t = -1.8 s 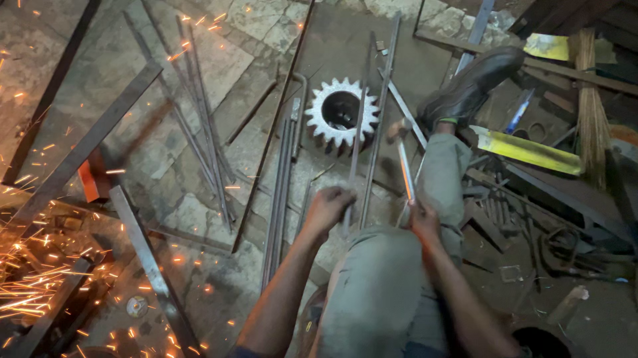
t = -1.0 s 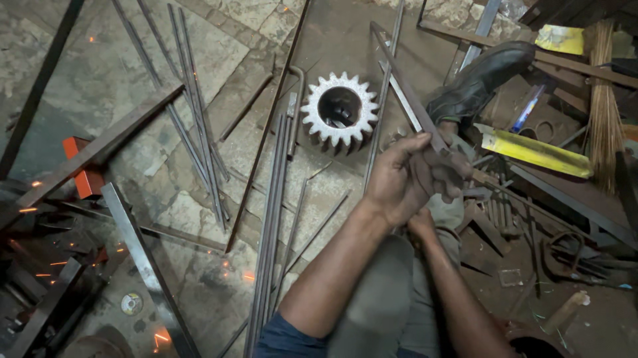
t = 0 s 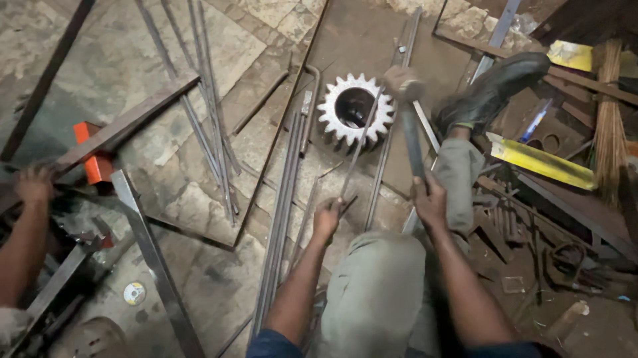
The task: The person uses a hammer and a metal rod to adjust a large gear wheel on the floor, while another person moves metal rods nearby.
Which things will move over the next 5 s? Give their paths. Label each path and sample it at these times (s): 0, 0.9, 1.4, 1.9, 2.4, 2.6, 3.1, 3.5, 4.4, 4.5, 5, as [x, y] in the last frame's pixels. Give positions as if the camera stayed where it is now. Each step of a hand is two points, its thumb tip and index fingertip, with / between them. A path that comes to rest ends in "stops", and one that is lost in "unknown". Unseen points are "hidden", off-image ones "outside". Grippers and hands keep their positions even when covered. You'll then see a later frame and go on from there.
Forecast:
metal-handled hammer: [412, 134] [388, 148] [381, 144] [380, 144] [385, 155] [386, 157] [420, 152] [395, 139] [393, 157] stops
thin steel rod: [368, 124] [351, 127] [403, 101] [420, 96] [420, 83] [416, 87] [371, 104] [365, 108] [365, 79] [367, 68] outside
left hand: [339, 199]/[343, 202] [325, 212]/[331, 212] [393, 163]/[406, 162] [423, 132]/[444, 140] [431, 105]/[453, 140] [423, 105]/[448, 138] [342, 199]/[343, 211] [336, 208]/[333, 217] [354, 160]/[355, 164] [349, 159]/[346, 157] [334, 48]/[324, 38]
right hand: [415, 179]/[418, 168] [403, 183]/[403, 186] [400, 188]/[402, 189] [392, 200]/[402, 188] [397, 198]/[402, 202] [401, 195]/[400, 206] [425, 194]/[418, 211] [403, 176]/[407, 186] [404, 193]/[403, 211] [404, 191]/[404, 210] [403, 184]/[405, 206]

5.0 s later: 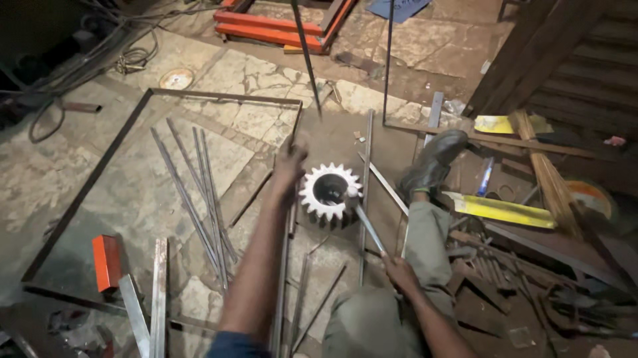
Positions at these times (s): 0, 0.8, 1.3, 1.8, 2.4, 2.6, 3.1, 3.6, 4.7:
metal-handled hammer: [368, 226] [372, 225] [371, 224] [365, 181] [370, 216] [386, 201] [355, 202] [342, 213] [357, 225]
thin steel rod: [304, 55] [315, 222] [323, 216] [318, 226] [315, 234] [305, 256] [304, 255] [305, 258] [318, 198]
left hand: [299, 150]/[293, 143] [305, 293]/[294, 288] [309, 255]/[308, 255] [304, 269]/[310, 276] [295, 283]/[293, 282] [283, 310]/[282, 313] [285, 306]/[284, 308] [283, 307]/[288, 323] [311, 244]/[315, 242]
right hand: [382, 251]/[389, 272] [386, 249]/[383, 262] [382, 247]/[382, 256] [375, 214]/[372, 216] [378, 240]/[377, 244] [397, 224]/[402, 232] [370, 221]/[375, 226] [358, 226]/[358, 215] [368, 250]/[372, 245]

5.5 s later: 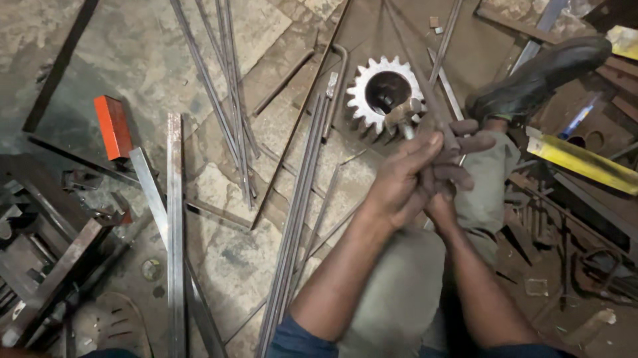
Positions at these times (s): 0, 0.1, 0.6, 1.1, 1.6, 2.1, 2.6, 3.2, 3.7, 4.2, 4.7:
metal-handled hammer: [408, 129] [406, 129] [406, 130] [429, 135] [403, 123] [416, 147] [435, 164] [455, 159] [455, 147] [458, 150] [463, 169]
thin steel rod: [419, 75] [420, 72] [428, 72] [370, 76] [367, 86] [305, 98] [197, 99] [209, 102] stops
thin steel rod: hidden hidden hidden hidden hidden hidden hidden [295, 187] [315, 154] [409, 110] [445, 67]
left hand: [437, 135]/[470, 129] [433, 127]/[462, 127] [441, 116]/[463, 107] [351, 172]/[352, 182] [355, 153]/[350, 151] [301, 190]/[297, 196] [222, 169]/[202, 157] [285, 219]/[280, 220] [309, 178]/[303, 176] [400, 114]/[420, 117] [455, 106]/[475, 113]
right hand: [414, 182]/[424, 159] [412, 183]/[423, 158] [416, 182]/[420, 181] [434, 171]/[428, 190] [409, 157]/[412, 156] [424, 185]/[431, 177] [431, 190]/[433, 194] [473, 179]/[469, 152] [467, 161]/[461, 150] [463, 162]/[458, 152] [460, 174]/[469, 167]

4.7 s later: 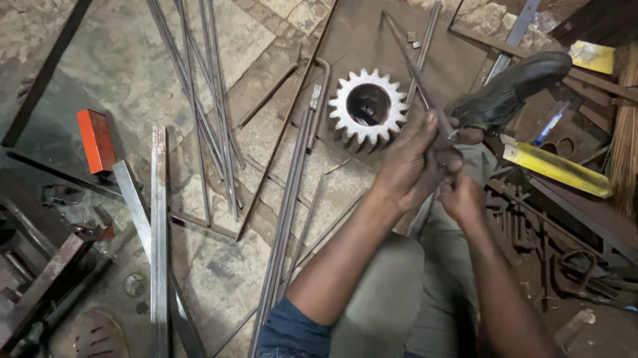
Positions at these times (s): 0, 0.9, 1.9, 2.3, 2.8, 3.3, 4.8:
metal-handled hammer: [445, 177] [416, 189] [394, 80] [398, 131] [397, 158] [394, 137] [399, 125]
thin steel rod: [419, 80] [364, 94] [323, 151] [326, 146] [366, 110] [407, 73] [368, 79]
left hand: [429, 116]/[448, 123] [345, 147]/[342, 145] [284, 224]/[281, 217] [283, 237]/[279, 233] [362, 157]/[371, 156] [415, 104]/[440, 109] [352, 149]/[345, 148]
right hand: [442, 182]/[450, 175] [413, 200]/[410, 201] [406, 123]/[401, 130] [410, 169]/[411, 174] [409, 189]/[409, 192] [407, 192]/[405, 200] [403, 161]/[402, 164]

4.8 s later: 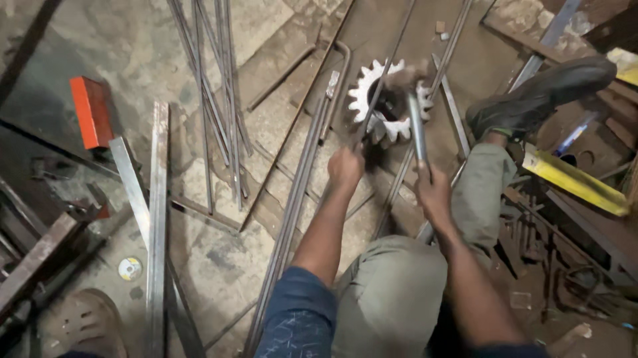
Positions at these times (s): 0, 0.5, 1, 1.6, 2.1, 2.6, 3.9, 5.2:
metal-handled hammer: [416, 124] [416, 144] [414, 144] [540, 64] [467, 89] [451, 115] hidden [439, 131]
thin steel rod: [386, 70] [417, 31] [405, 33] [371, 158] [350, 183] [343, 193] [468, 76] [411, 85]
left hand: [361, 144]/[354, 142] [362, 148]/[363, 150] [367, 106]/[360, 106] [303, 250]/[303, 256] [286, 273]/[286, 283] [296, 272]/[288, 266] [479, 128]/[516, 152] [366, 190]/[372, 197]
right hand: [418, 163]/[415, 166] [424, 179]/[427, 180] [421, 177]/[422, 180] [524, 124]/[515, 144] [462, 124]/[456, 137] [445, 160]/[444, 151] [417, 197]/[413, 206] [442, 168]/[451, 151]

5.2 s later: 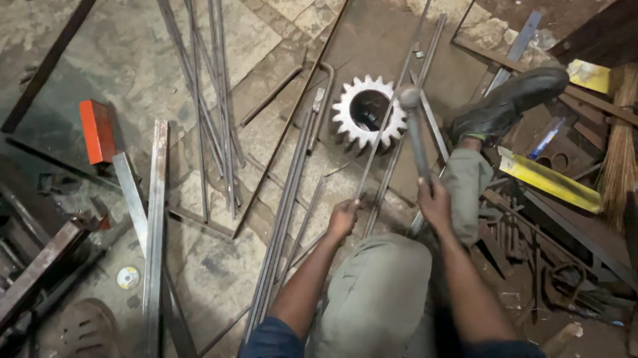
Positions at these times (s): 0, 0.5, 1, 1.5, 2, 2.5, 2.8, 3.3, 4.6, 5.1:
metal-handled hammer: [418, 144] [405, 162] [410, 159] [415, 166] [434, 132] [437, 102] [409, 130] [404, 153] stops
thin steel rod: [392, 104] [377, 149] [453, 132] [392, 135] [352, 175] [345, 188] [341, 193] [279, 191] [195, 115] [195, 115]
thin steel rod: hidden hidden hidden hidden hidden hidden hidden hidden [291, 191] [358, 130]
left hand: [356, 202]/[362, 209] [346, 217]/[355, 217] [460, 164]/[482, 183] [389, 155]/[389, 164] [303, 264]/[297, 257] [291, 281]/[288, 282] [281, 287]/[279, 288] [261, 259]/[257, 253] [270, 242]/[272, 241] [358, 160]/[362, 158]
right hand: [423, 177]/[431, 162] [412, 200]/[408, 202] [457, 208]/[475, 209] [426, 192]/[417, 205] [434, 178]/[423, 184] [434, 149]/[429, 148] [413, 164]/[413, 175] [408, 187]/[409, 191] [411, 190]/[414, 193] [411, 189]/[414, 195]

